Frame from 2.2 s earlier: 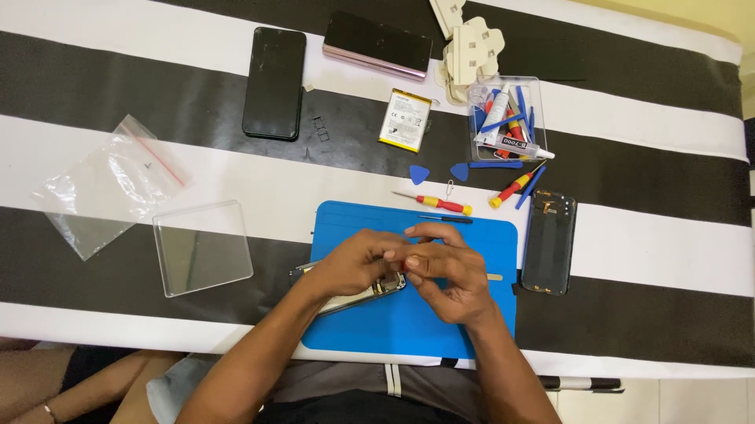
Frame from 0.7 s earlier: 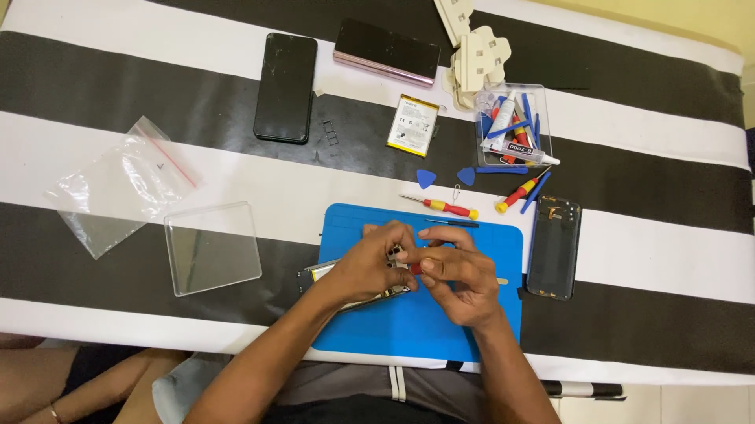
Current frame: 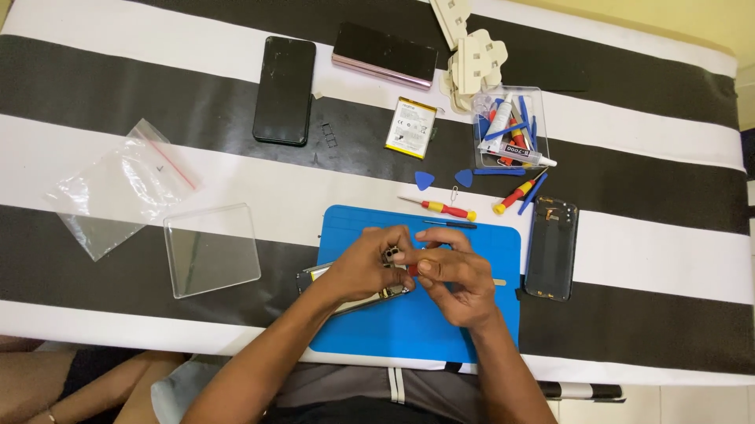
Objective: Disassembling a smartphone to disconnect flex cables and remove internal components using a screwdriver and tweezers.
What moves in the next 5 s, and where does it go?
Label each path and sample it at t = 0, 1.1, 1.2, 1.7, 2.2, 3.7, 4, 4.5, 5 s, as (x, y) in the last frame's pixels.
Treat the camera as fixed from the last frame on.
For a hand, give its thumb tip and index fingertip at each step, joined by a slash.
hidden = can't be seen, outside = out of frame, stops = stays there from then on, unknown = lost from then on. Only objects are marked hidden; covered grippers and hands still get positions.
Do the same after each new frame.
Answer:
red and yellow screwdriver: (413, 270) (416, 269) (419, 269) (417, 267) (417, 259) (426, 245) (420, 249) (403, 260) (411, 253)
left hand: (418, 278)/(403, 268) (423, 283)/(422, 263) (418, 265)/(411, 267) (424, 283)/(404, 261) (384, 250)/(391, 237) (384, 262)/(383, 253) (384, 262)/(384, 252) (408, 264)/(415, 254) (413, 253)/(421, 241)
right hand: (415, 273)/(411, 270) (420, 274)/(417, 267) (421, 273)/(418, 267) (409, 277)/(415, 262) (417, 271)/(420, 252) (427, 248)/(440, 232) (416, 250)/(427, 240) (411, 262)/(403, 259) (419, 255)/(412, 250)

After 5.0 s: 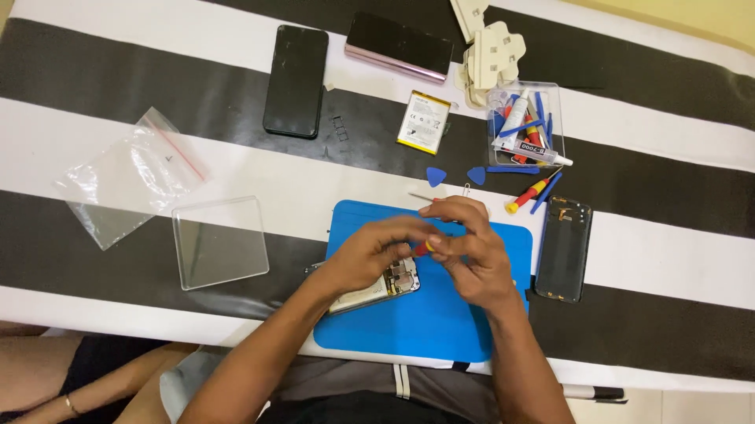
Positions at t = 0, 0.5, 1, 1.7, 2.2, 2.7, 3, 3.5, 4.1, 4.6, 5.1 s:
red and yellow screwdriver: (422, 249) (425, 247) (417, 254) (421, 253) (421, 249) (423, 242) (420, 245) (418, 238) (425, 225) (423, 227) (420, 231)
left hand: (423, 248)/(432, 236) (428, 241)/(418, 248) (430, 272)/(429, 253) (425, 273)/(425, 243) (421, 245)/(422, 253) (407, 223)/(421, 210) (393, 206)/(408, 201) (391, 205)/(404, 199) (405, 238)/(409, 232) stops
right hand: (430, 250)/(424, 246) (426, 253)/(423, 245) (426, 263)/(420, 254) (431, 259)/(426, 253) (425, 257)/(422, 250) (414, 256)/(430, 236) (419, 248)/(423, 237) (416, 249)/(423, 225) (418, 230)/(437, 211) (413, 228)/(430, 215) (413, 235)/(425, 223)

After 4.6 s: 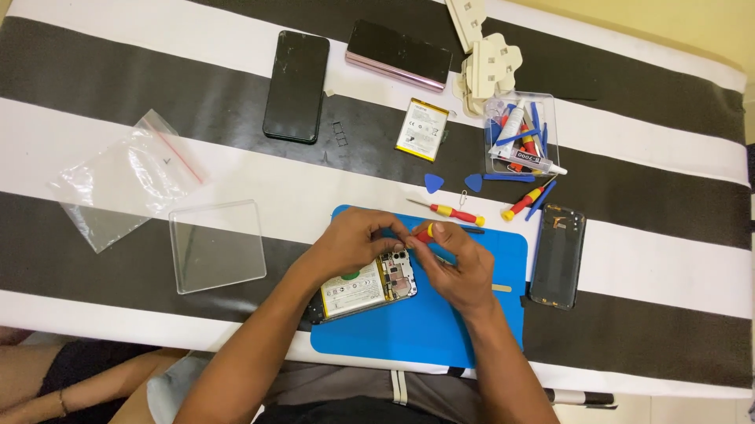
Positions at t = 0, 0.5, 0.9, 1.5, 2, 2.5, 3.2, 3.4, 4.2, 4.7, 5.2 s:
left hand: (403, 246)/(407, 240) (405, 243)/(406, 238) (410, 254)/(411, 239) (412, 251)/(420, 233) (415, 244)/(423, 244) (417, 270)/(423, 221) (422, 250)/(432, 206) (421, 259)/(420, 197) (385, 198)/(392, 179) stops
right hand: (411, 236)/(429, 224) (412, 243)/(424, 232) (414, 252)/(417, 241) (413, 250)/(416, 236) (426, 239)/(426, 236) (424, 240)/(425, 240) (414, 249)/(423, 238) (419, 245)/(436, 233) (412, 254)/(433, 229) (417, 243)/(435, 231) (421, 237)/(438, 226)

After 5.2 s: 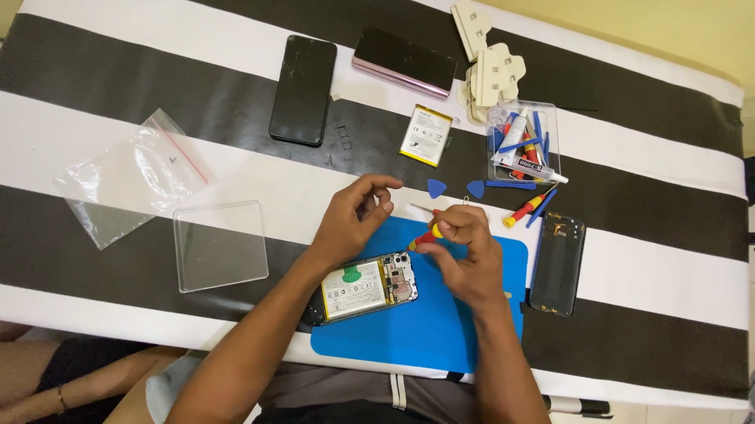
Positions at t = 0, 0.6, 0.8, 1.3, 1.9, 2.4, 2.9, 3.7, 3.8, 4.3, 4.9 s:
opened smartphone with exposed battery: (361, 289) (361, 289) (361, 289) (361, 289) (363, 296) (363, 295) (362, 296) (372, 309) stops
red and yellow screwdriver: (425, 238) (421, 242) (420, 240) (426, 234) (477, 277) (468, 271) (466, 257) stops
metal tweezers: (481, 290) (481, 290) (481, 290) (481, 290) (481, 290) (481, 290) (481, 290) (461, 300) (453, 299) (441, 289) (441, 288)
left hand: (389, 201)/(397, 185) (389, 204)/(397, 187) (386, 205)/(394, 189) (390, 209)/(398, 194) (412, 291)/(417, 274) (410, 290)/(408, 279) (410, 280)/(407, 266) (393, 268)/(397, 252) stops
right hand: (423, 241)/(441, 231) (433, 230)/(428, 233) (410, 248)/(426, 229) (425, 245)/(442, 218) (482, 277)/(508, 252) (475, 271)/(499, 250) (482, 260)/(498, 257) (443, 305)/(449, 291) (429, 303)/(437, 291) (430, 297)/(436, 289) (430, 294)/(435, 288)

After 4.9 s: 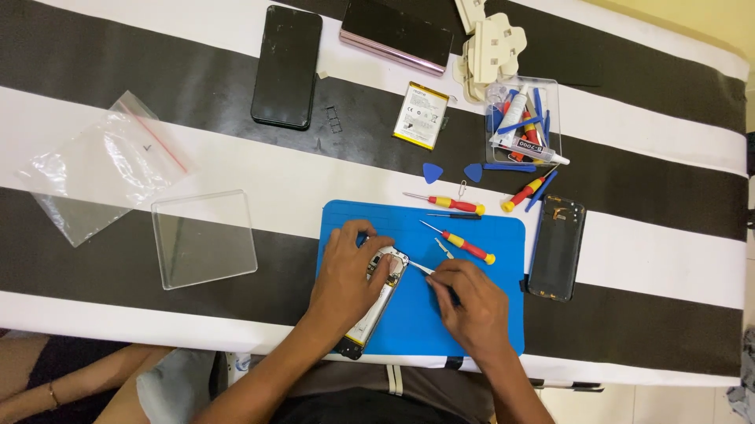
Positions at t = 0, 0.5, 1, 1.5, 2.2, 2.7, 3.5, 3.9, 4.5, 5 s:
metal tweezers: (439, 278) (440, 277) (439, 277) (441, 273) (442, 275) (440, 277) (438, 285) (445, 290) (427, 296) (425, 296)
left hand: (391, 255)/(392, 239) (390, 257)/(392, 242) (392, 256)/(394, 243) (388, 257)/(393, 248) (392, 258)/(397, 248) (391, 258)/(396, 249) (387, 257)/(393, 241) (387, 257)/(390, 239) (370, 259)/(385, 238) (368, 259)/(384, 236)
right hand: (427, 283)/(432, 276) (427, 281)/(434, 280) (428, 278)/(433, 279) (431, 271)/(436, 275) (433, 275)/(438, 282) (426, 280)/(436, 285) (425, 288)/(426, 269) (438, 294)/(439, 275) (411, 284)/(410, 267) (408, 283)/(407, 267)

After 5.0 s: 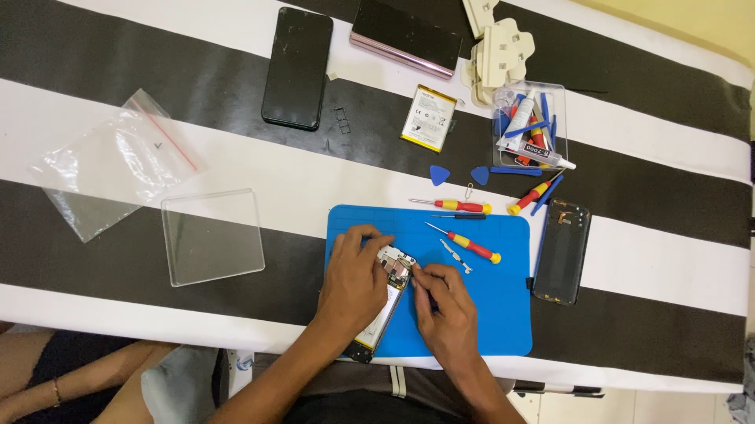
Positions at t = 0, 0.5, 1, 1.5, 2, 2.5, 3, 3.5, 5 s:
red and yellow screwdriver: (467, 244) (467, 244) (468, 244) (468, 242) (429, 242) (430, 249) (414, 255) (414, 260) (425, 252)
metal tweezers: (432, 297) (435, 299) (455, 300) stops
left hand: (374, 259)/(390, 237) (378, 259)/(393, 238) (394, 262)/(402, 239) (389, 256)/(411, 242) (387, 250)/(403, 238) (384, 250)/(401, 238) (391, 251)/(406, 239) (428, 281)/(413, 250) (398, 253)/(402, 237)
right hand: (414, 284)/(413, 268) (417, 289)/(416, 271) (479, 267)/(491, 247) (481, 236)/(503, 207) (422, 249)/(437, 218) (426, 252)/(446, 226) (416, 253)/(403, 240) (415, 267)/(407, 251) (423, 269)/(430, 240)

